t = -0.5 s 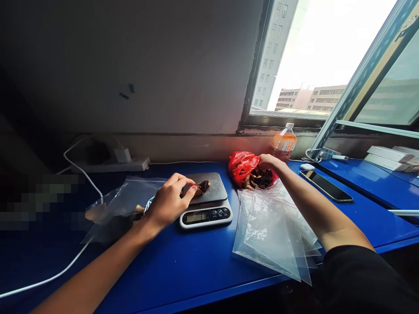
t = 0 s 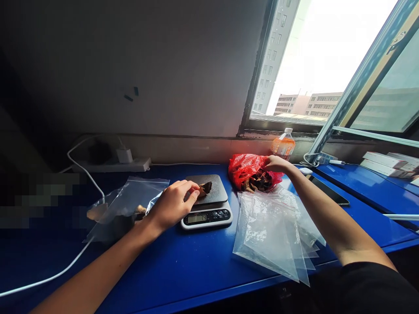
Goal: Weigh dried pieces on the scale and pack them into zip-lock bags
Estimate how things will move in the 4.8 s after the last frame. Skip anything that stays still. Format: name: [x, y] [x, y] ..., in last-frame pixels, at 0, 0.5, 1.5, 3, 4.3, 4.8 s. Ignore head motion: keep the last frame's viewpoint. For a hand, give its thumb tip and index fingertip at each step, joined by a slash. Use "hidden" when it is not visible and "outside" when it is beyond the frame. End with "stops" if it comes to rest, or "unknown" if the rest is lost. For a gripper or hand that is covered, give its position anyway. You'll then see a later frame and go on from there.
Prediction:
right hand: [266, 170]/[266, 171] [262, 172]/[263, 171] [221, 188]/[218, 186] [250, 165]/[254, 166] [252, 171]/[252, 171] [261, 166]/[258, 164]

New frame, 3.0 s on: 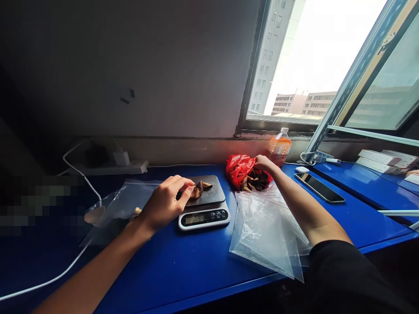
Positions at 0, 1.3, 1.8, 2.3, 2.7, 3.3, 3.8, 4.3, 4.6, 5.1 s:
dark dried peel piece: hidden hidden [257, 166] [223, 184] [232, 174] hidden hidden hidden hidden hidden
rounded dark dried peel piece: hidden hidden hidden hidden hidden hidden hidden [228, 189] [213, 195] [210, 199]
right hand: [248, 166]/[251, 167] [250, 172]/[250, 171] [258, 166]/[255, 164] [229, 178]/[222, 173] [238, 171]/[234, 166] unknown

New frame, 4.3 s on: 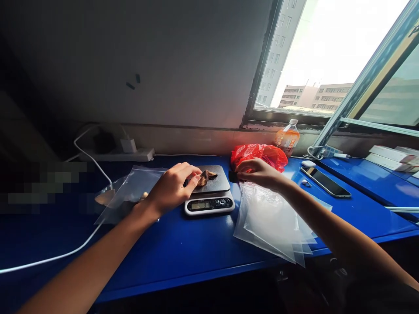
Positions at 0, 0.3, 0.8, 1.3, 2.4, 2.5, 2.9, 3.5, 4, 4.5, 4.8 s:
rounded dark dried peel piece: [234, 176] [218, 183] [216, 186] stops
clear zip-lock bag: hidden [272, 220] [272, 220] [271, 221] [268, 216] [259, 216] [177, 185] [162, 190] [173, 189] [172, 191] [166, 202]
left hand: [199, 176]/[202, 176] [198, 175]/[200, 176] [199, 176]/[202, 176] [200, 176]/[201, 176] [194, 169]/[197, 169] [186, 159]/[190, 157] [177, 160]/[182, 155] [191, 188]/[188, 194] [195, 194]/[189, 196] [192, 194]/[191, 196] [192, 202]/[188, 209]
right hand: [239, 176]/[237, 177] [222, 180]/[219, 181] [268, 195]/[266, 193] [270, 197]/[267, 189] [268, 182]/[272, 187] [260, 177]/[264, 182] [190, 182]/[196, 182] [187, 196]/[194, 196] [190, 199]/[191, 188] stops

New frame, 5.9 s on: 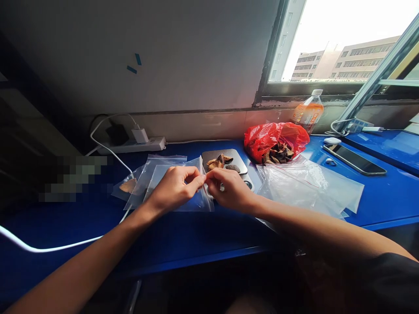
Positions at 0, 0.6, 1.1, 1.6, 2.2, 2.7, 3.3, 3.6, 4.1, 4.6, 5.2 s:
clear zip-lock bag: [181, 186] [179, 188] [184, 193] [182, 194] [181, 188] [181, 189] [173, 186] [174, 189] [182, 178] [167, 207] [166, 197]
left hand: [207, 177]/[200, 190] [207, 181]/[197, 192] [207, 188]/[197, 197] [204, 190]/[197, 199] [204, 187]/[192, 201] [200, 185]/[194, 203] [198, 186]/[189, 202] [198, 189]/[189, 205] [200, 202]/[210, 156] [197, 226]/[204, 165] [195, 212]/[204, 172]
right hand: [208, 182]/[209, 188] [204, 192]/[208, 192] [198, 194]/[205, 198] [207, 189]/[208, 198] [206, 188]/[216, 194] [211, 183]/[219, 190] [202, 188]/[200, 179] [201, 193]/[197, 175] [203, 196]/[203, 155] [230, 174]/[233, 167] [238, 166]/[233, 161]

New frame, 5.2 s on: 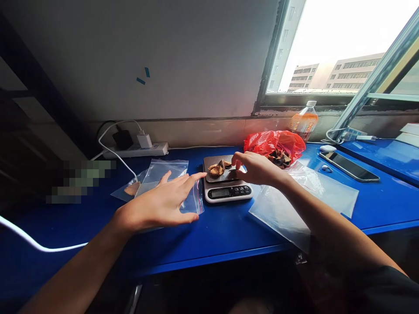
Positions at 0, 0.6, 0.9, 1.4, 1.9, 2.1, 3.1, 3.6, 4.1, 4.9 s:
clear zip-lock bag: [170, 200] [166, 195] [167, 196] [168, 196] [172, 189] [174, 193] [176, 200] [179, 192] [174, 190] [206, 194]
left hand: [197, 215]/[206, 176] [193, 205]/[191, 202] [196, 204]/[200, 201] [195, 216]/[191, 199] [201, 192]/[199, 194] [206, 195]/[206, 197] [212, 213]/[208, 161] [212, 187]/[181, 139] [204, 174]/[171, 139] [188, 160]/[184, 157]
right hand: [239, 171]/[233, 167] [228, 159]/[220, 158] [220, 166]/[216, 165] [212, 175]/[217, 170] [205, 183]/[214, 180] [202, 197]/[208, 195] [205, 191]/[212, 192] [183, 149]/[199, 155] [178, 126]/[178, 142] [220, 158]/[223, 151]

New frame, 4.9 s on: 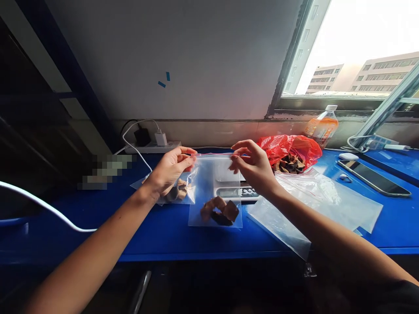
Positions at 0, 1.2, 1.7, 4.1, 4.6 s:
clear zip-lock bag: [215, 192] [222, 216] [219, 206] [181, 170] [181, 170]
left hand: [200, 159]/[196, 156] [217, 175]/[214, 165] [208, 169]/[208, 167] [292, 213]/[299, 212] [198, 153]/[198, 154]
right hand: [231, 159]/[233, 152] [222, 179]/[214, 166] [227, 171]/[223, 156] [296, 147]/[292, 144] unknown

